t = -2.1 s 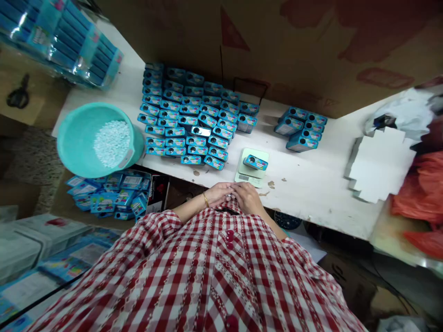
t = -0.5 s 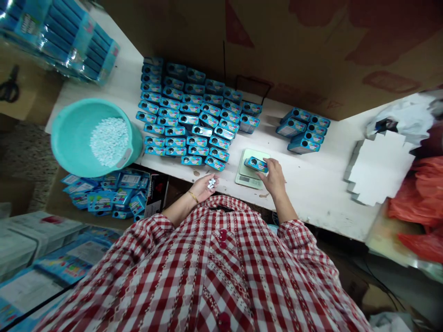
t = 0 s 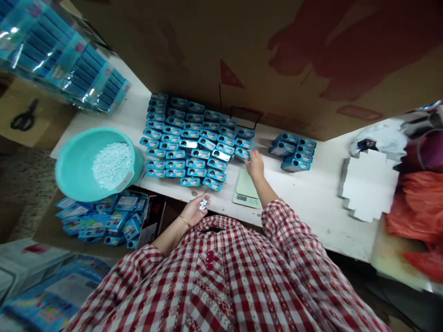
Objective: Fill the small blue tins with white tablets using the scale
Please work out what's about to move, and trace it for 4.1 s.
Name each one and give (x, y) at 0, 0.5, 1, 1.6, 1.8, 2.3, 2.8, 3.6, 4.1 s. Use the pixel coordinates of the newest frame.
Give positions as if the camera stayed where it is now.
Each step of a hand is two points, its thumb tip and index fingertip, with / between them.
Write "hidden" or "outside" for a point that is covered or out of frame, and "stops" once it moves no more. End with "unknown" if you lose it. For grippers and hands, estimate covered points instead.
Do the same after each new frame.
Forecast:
small blue tin: (296, 164) (292, 166) (256, 184) stops
handful of white tablets: (204, 205) (211, 203) (220, 205) (217, 219) (221, 218) (220, 214) (217, 217) (229, 201) hidden
left hand: (205, 196)/(209, 197) (214, 194)/(217, 196) (223, 200)/(227, 198) (221, 216)/(225, 210) (225, 215)/(230, 209) (224, 209)/(230, 205) (220, 204)/(223, 209) (230, 191)/(238, 192) (221, 200)/(233, 204)
right hand: (246, 158)/(246, 151) (294, 169)/(291, 170) (240, 195)/(236, 190) (219, 216)/(217, 219) (227, 213)/(224, 212) (253, 184)/(250, 180) (220, 217)/(216, 215) (254, 187)/(251, 185) (221, 219)/(218, 220)

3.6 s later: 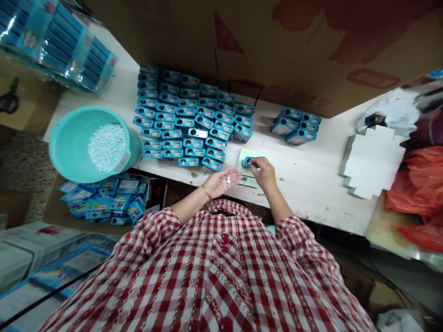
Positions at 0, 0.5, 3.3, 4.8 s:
handful of white tablets: hidden hidden (179, 170) (224, 189)
left hand: (229, 169)/(238, 170) (220, 179)/(233, 182) (175, 160)/(176, 162) (227, 181)/(232, 179)
right hand: (254, 164)/(251, 162) (221, 197)/(218, 198) (196, 192)/(192, 187) (232, 190)/(228, 183)

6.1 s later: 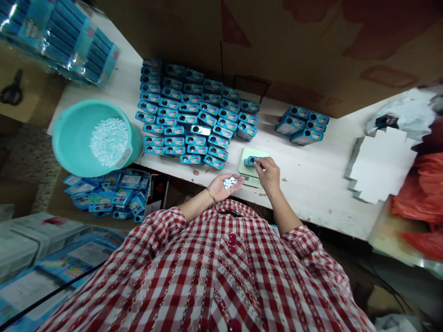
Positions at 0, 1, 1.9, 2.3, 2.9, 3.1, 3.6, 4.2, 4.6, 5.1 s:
small blue tin: (255, 161) (255, 161) (254, 162) (243, 137) stops
small blue tin: (308, 136) (308, 136) (308, 136) (308, 136) (304, 136) (304, 142) (281, 170) stops
handful of white tablets: (230, 183) (228, 192) (217, 190) (217, 187) (230, 187) (234, 187) (247, 187) (228, 196) (249, 187) (248, 183)
left hand: (232, 175)/(238, 176) (232, 185)/(235, 187) (221, 183)/(225, 184) (224, 180)/(226, 179) (254, 170)/(256, 165) (258, 172)/(259, 170) (249, 182)/(255, 180) (232, 190)/(238, 189) (253, 180)/(262, 179) (252, 177)/(259, 175)
right hand: (256, 163)/(253, 161) (238, 189)/(233, 189) (261, 167)/(260, 156) (245, 141)/(245, 132) (308, 141)/(305, 138) (310, 145)/(306, 144) (263, 183)/(259, 176) (235, 200)/(230, 193) (263, 184)/(258, 180) (278, 169)/(271, 165)

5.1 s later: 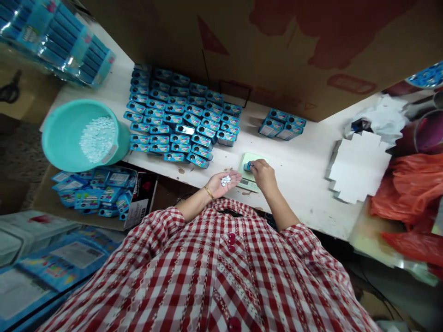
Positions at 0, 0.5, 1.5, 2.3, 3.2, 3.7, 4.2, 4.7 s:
small blue tin: (271, 127) (271, 127) (271, 127) (271, 127) (271, 127) (262, 132) (252, 167) (255, 168)
handful of white tablets: (226, 180) (217, 193) (226, 183) (218, 187) hidden hidden hidden (208, 186)
left hand: (230, 174)/(237, 172) (223, 181)/(232, 182) (230, 174)/(237, 174) (222, 185)/(227, 177) (217, 177)/(222, 176) unknown
right hand: (254, 166)/(250, 163) (221, 195)/(217, 192) (254, 167)/(251, 165) (268, 172)/(273, 161) (236, 144)/(236, 137) (266, 134)/(268, 135) (250, 172)/(249, 169) (214, 190)/(211, 180)

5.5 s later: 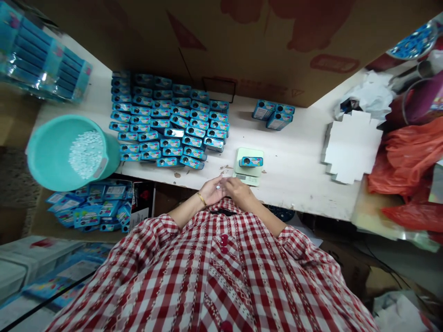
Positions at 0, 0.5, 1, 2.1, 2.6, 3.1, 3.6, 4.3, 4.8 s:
handful of white tablets: hidden hidden hidden hidden hidden (60, 158) (165, 171) (217, 183) (226, 175)
left hand: (223, 176)/(229, 177) (225, 168)/(233, 167) (219, 173)/(234, 177) (85, 158)/(81, 155) (98, 136)/(102, 140) (49, 155)/(50, 152) (160, 163)/(162, 163) (220, 175)/(223, 178) (226, 167)/(231, 170)
right hand: (227, 187)/(222, 183) (248, 163)/(243, 159) (222, 193)/(219, 191) (218, 173)/(222, 167) unknown

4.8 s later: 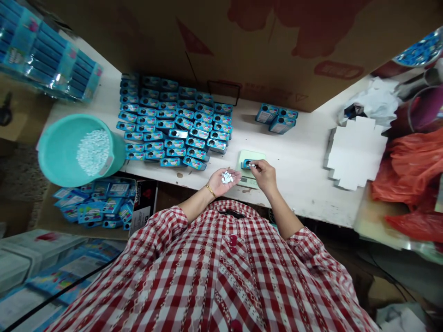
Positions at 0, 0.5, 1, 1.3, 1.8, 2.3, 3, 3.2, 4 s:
small blue tin: (251, 164) (251, 164) (214, 152) stops
small blue tin: (283, 125) (283, 125) (283, 125) (282, 124) (253, 154) (251, 164) stops
handful of white tablets: (227, 177) (227, 178) (200, 182) (201, 180) (213, 179) (212, 186) (225, 180) (225, 178) (218, 182)
left hand: (228, 170)/(232, 172) (229, 170)/(231, 172) (201, 174)/(202, 176) (202, 173)/(204, 173) (214, 172)/(218, 170) (216, 178)/(222, 175) (226, 174)/(231, 173) (226, 172)/(232, 170) (219, 175)/(225, 172)
right hand: (251, 166)/(248, 165) (241, 174)/(238, 166) (218, 158)/(215, 150) (277, 132)/(276, 125) (261, 156)/(257, 154) (218, 190)/(213, 183) (238, 176)/(234, 174) (250, 166)/(245, 163) (264, 164)/(262, 163)

